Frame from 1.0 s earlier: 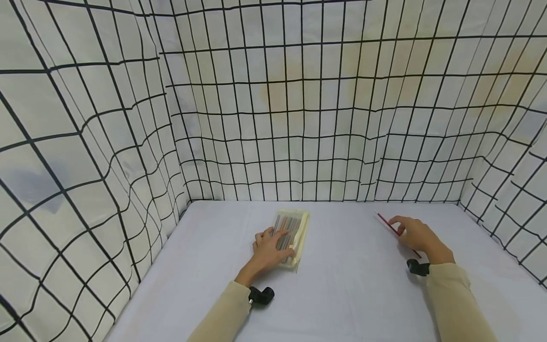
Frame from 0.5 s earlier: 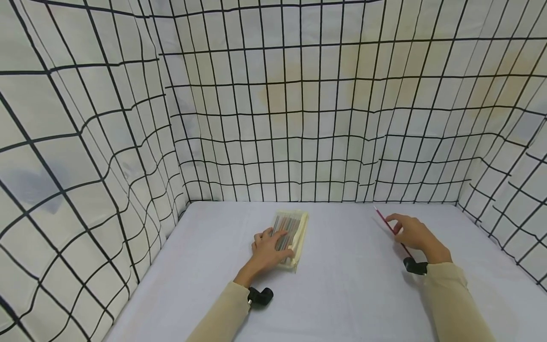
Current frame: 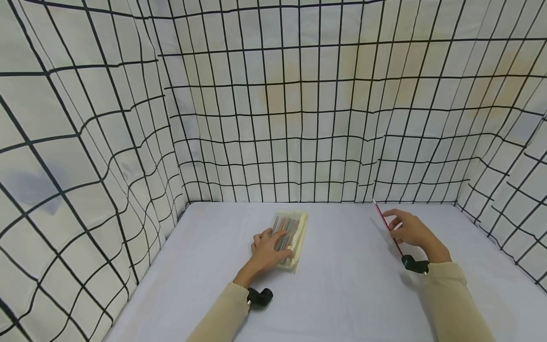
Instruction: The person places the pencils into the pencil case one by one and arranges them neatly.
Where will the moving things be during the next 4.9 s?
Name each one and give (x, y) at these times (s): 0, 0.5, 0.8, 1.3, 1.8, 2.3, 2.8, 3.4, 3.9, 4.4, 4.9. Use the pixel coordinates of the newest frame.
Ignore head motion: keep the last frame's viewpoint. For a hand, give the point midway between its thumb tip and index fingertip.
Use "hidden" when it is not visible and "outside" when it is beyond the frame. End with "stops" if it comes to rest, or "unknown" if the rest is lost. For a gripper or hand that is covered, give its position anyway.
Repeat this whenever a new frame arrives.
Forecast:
red pencil: (389, 229) (382, 228) (375, 227) (362, 228) (350, 229) (337, 236) (330, 241) (317, 250) (305, 244) (300, 244) hidden
right hand: (374, 225) (367, 220) (361, 219) (349, 220) (338, 224) (325, 230) (318, 235) (304, 243) (294, 237) (290, 234) (288, 235)

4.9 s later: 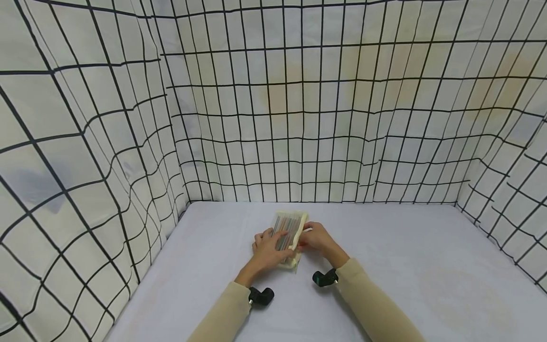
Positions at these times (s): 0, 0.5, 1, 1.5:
right hand: (289, 234) (296, 231) (308, 225) (317, 218)

